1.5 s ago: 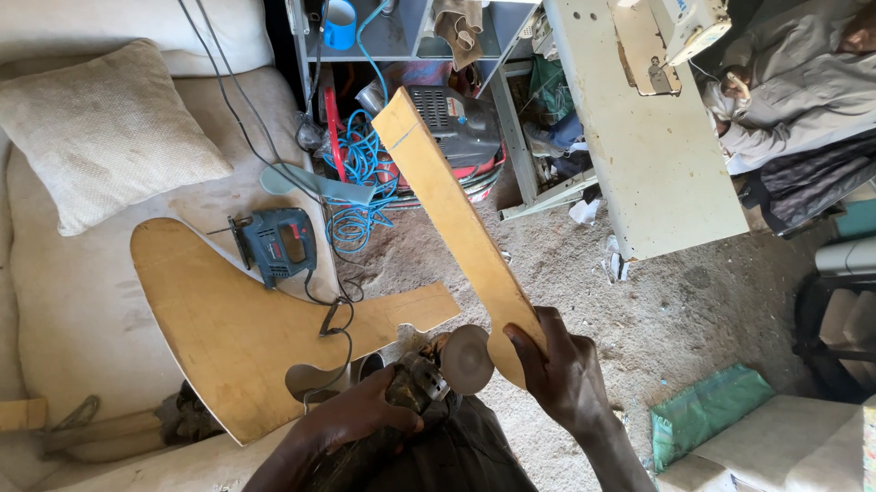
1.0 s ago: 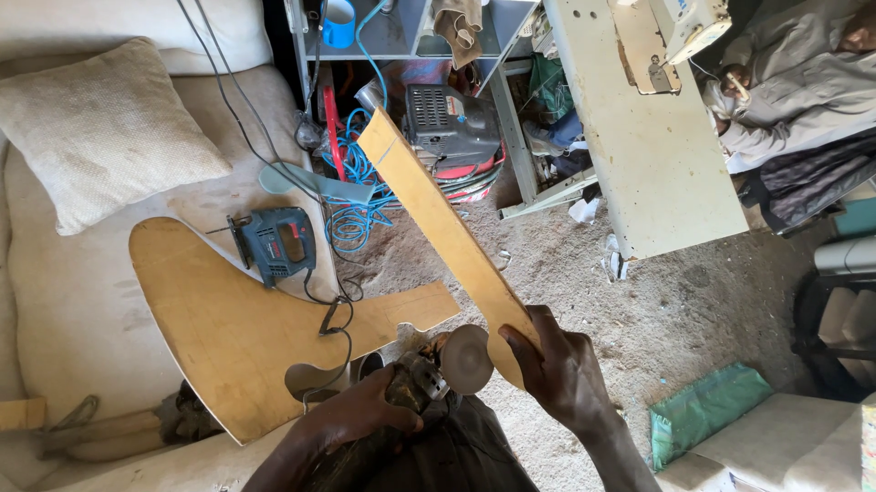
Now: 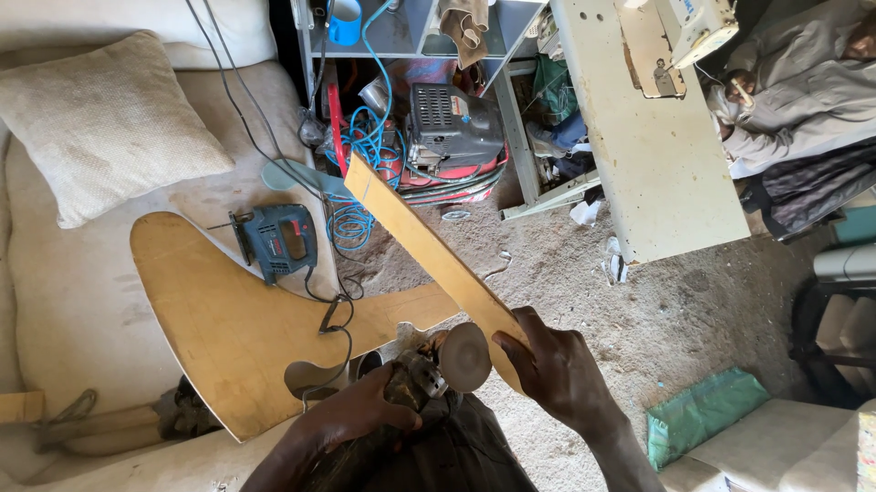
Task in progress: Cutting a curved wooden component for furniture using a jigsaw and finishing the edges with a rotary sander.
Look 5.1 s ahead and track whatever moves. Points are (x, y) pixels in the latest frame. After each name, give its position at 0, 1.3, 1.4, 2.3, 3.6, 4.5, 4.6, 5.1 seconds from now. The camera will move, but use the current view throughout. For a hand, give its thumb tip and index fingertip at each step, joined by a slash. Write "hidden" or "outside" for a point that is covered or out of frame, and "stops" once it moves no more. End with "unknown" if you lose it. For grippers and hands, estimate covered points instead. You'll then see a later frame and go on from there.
plywood strip with rounded end: (443, 268) (652, 249) (628, 245) (440, 269) (713, 346) (616, 363) (614, 366) (631, 376)
left hand: (419, 421)/(420, 378) (423, 420)/(420, 375) (423, 420)/(421, 377) (421, 418)/(415, 374) (422, 411)/(409, 359) (422, 410)/(416, 362) (421, 409)/(417, 364) (424, 410)/(430, 375)
right hand: (498, 343)/(509, 334) (582, 337)/(605, 303) (579, 337)/(600, 312) (491, 330)/(486, 289) (636, 339)/(650, 293) (555, 338)/(568, 311) (548, 343)/(560, 313) (575, 363)/(584, 329)

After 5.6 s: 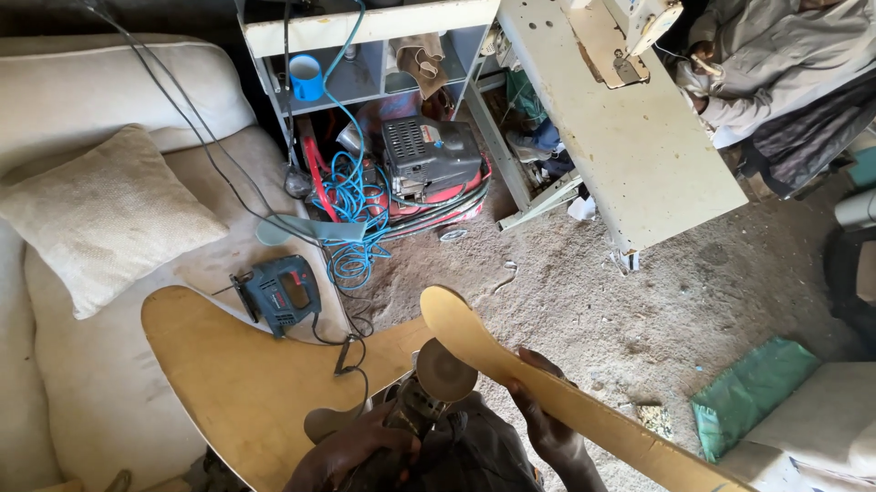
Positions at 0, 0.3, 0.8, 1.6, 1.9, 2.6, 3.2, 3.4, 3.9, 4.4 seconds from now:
plywood strip with rounded end: (564, 399) (556, 399) (548, 401) (547, 408) (555, 405) (564, 412) (579, 403) (578, 404) (585, 406) (594, 405)
right hand: (517, 387)/(525, 354) (512, 387)/(515, 357) (510, 395)/(512, 373) (515, 396)/(521, 369) (522, 399)/(526, 372) (529, 414)/(526, 391) (540, 399)/(545, 362) (539, 402)/(543, 363) (546, 407)/(548, 370) (553, 408)/(553, 370)

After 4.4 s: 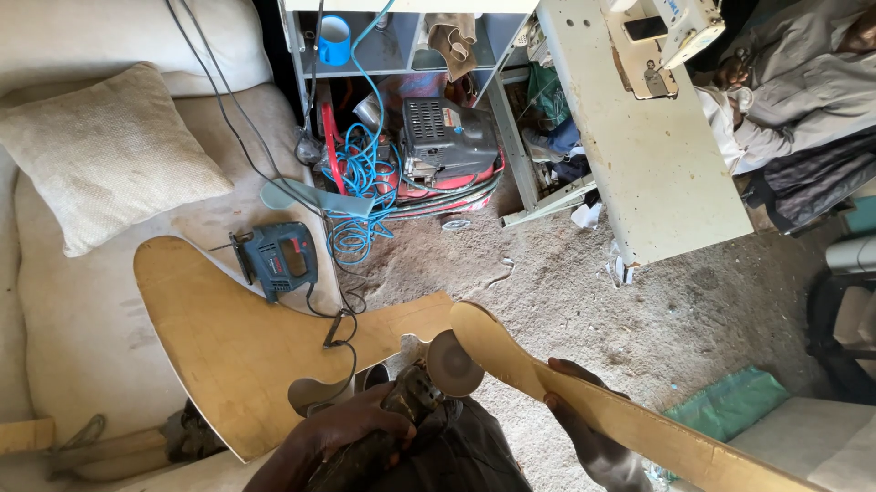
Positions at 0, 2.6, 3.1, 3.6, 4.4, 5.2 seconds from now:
plywood strip with rounded end: (594, 405) hidden hidden (665, 387) (615, 358) (657, 315)

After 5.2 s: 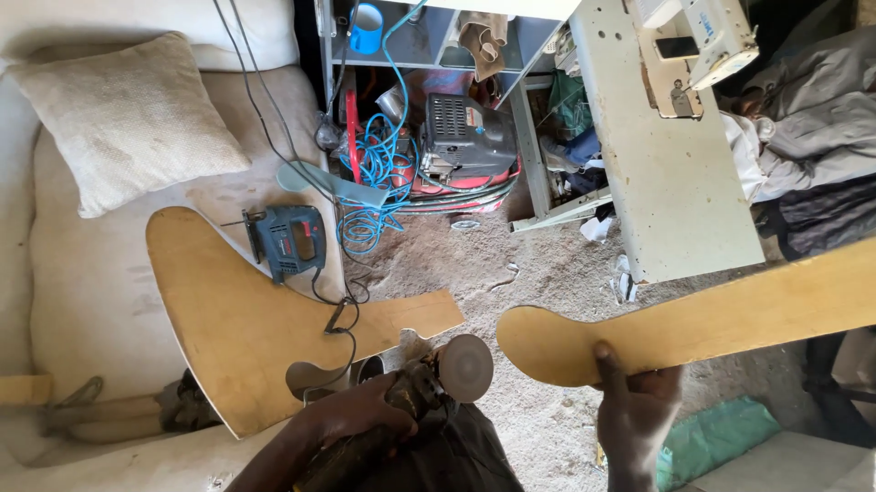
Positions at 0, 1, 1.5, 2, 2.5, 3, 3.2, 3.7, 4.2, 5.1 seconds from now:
plywood strip with rounded end: (671, 332) (644, 354) (644, 355) (642, 349) (625, 308) (633, 340) (642, 341) (643, 356) (642, 356) (631, 348)
right hand: (604, 349)/(647, 330) (549, 375)/(580, 384) (555, 382)/(585, 382) (556, 384)/(589, 383) (566, 383)/(596, 359) (637, 349)/(627, 331) (617, 350)/(625, 326) (561, 366)/(591, 359) (553, 377)/(586, 367) (604, 362)/(607, 343)

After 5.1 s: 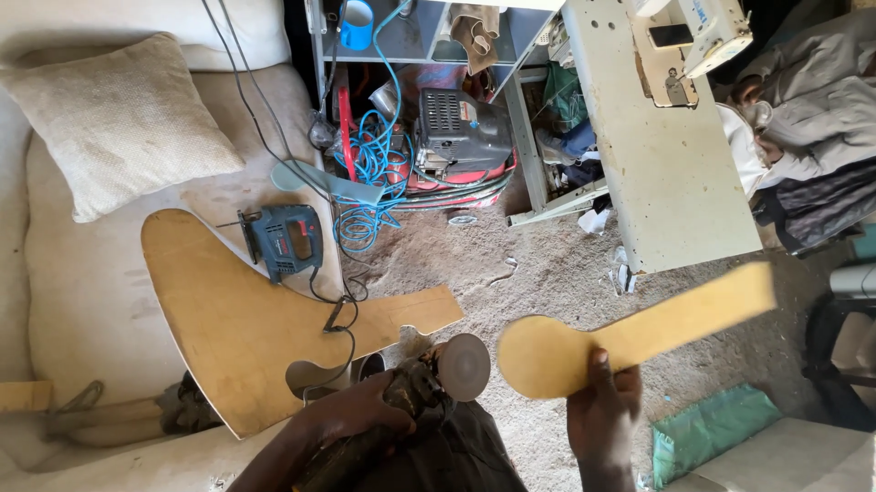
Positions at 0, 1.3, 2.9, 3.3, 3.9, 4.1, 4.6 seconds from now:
plywood strip with rounded end: (630, 339) (570, 307) (625, 327) (637, 311) (580, 284) (567, 279) (548, 284)
right hand: (602, 353)/(605, 334) (545, 381)/(567, 357) (597, 362)/(603, 343) (595, 353)/(593, 336) (527, 359)/(548, 350) (518, 356)/(542, 358) (501, 357)/(531, 370)

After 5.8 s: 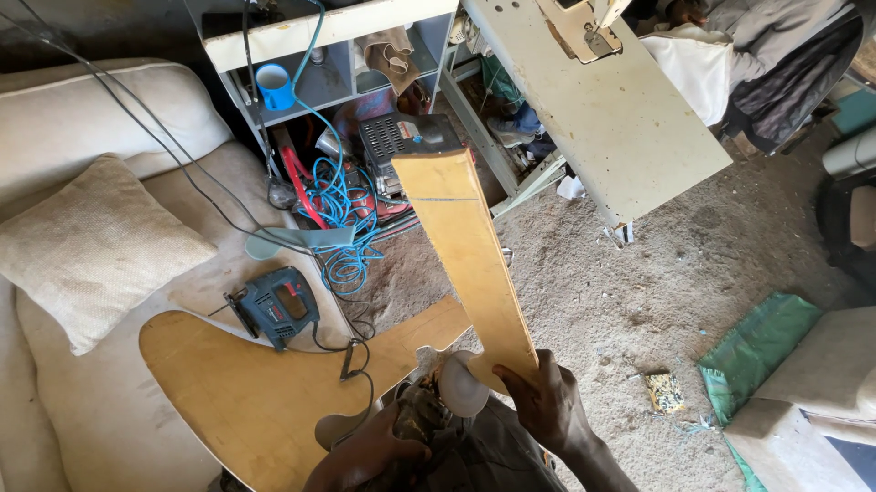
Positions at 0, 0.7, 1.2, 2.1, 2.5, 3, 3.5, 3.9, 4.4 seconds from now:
plywood strip with rounded end: (487, 294) (592, 285) (547, 267) (550, 263) (534, 271) (538, 271) (563, 273) (590, 293) (565, 283)
right hand: (500, 376)/(532, 375) (562, 326)/(562, 307) (509, 351)/(532, 340) (525, 351)/(550, 355) (514, 358)/(544, 366) (515, 356)/(544, 364) (514, 357)/(541, 350) (517, 365)/(562, 340) (517, 366)/(547, 353)

